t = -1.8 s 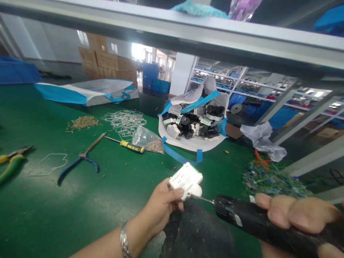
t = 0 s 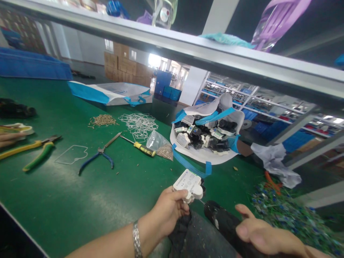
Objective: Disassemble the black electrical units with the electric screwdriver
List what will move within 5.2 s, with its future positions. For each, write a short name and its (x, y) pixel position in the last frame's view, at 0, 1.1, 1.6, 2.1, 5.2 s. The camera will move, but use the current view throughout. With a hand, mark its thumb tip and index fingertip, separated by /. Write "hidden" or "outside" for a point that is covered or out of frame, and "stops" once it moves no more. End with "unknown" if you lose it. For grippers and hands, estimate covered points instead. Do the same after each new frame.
black electric screwdriver: (239, 235) hidden hidden hidden (227, 231)
left hand: (188, 192)/(188, 187) (194, 195)/(188, 190) (195, 198)/(187, 193) (189, 189)/(184, 186) (186, 191)/(185, 186)

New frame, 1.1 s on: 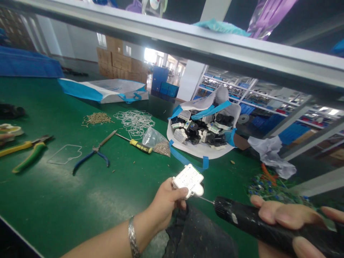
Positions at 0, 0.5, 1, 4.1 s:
left hand: (189, 189)/(184, 184) (191, 192)/(183, 187) (185, 184)/(181, 181) (182, 185)/(181, 181)

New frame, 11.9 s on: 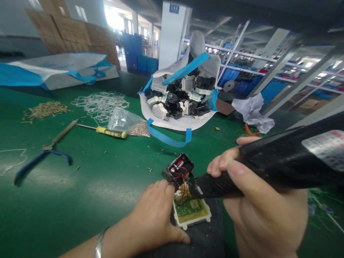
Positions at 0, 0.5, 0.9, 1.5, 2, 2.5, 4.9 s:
black electric screwdriver: (274, 163) (259, 167) (256, 165) (251, 162) (255, 178) hidden (222, 169)
black electrical unit with white cover: (187, 192) (185, 193) (186, 194) (186, 193) (186, 194) (181, 174) (190, 171)
left hand: (186, 243)/(175, 197) (177, 222)/(176, 202) (186, 236)/(177, 198) (182, 223)/(178, 203) (182, 220)/(178, 201) (181, 188)/(172, 184) unknown
right hand: (228, 162)/(246, 142) (228, 159)/(244, 141) (226, 159)/(241, 141) (218, 160)/(231, 143) (242, 164)/(255, 143) unknown

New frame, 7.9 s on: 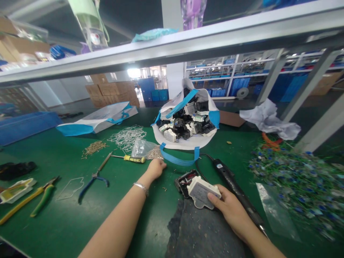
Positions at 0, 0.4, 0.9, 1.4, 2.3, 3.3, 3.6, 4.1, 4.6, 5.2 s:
left hand: (167, 161)/(166, 161) (174, 159)/(174, 160) (171, 164)/(171, 167) (164, 188)/(162, 188) (165, 184)/(163, 187) (156, 219)/(151, 221) (127, 162)/(128, 163) (128, 138)/(131, 139) (137, 136)/(139, 138) (148, 149)/(143, 144)

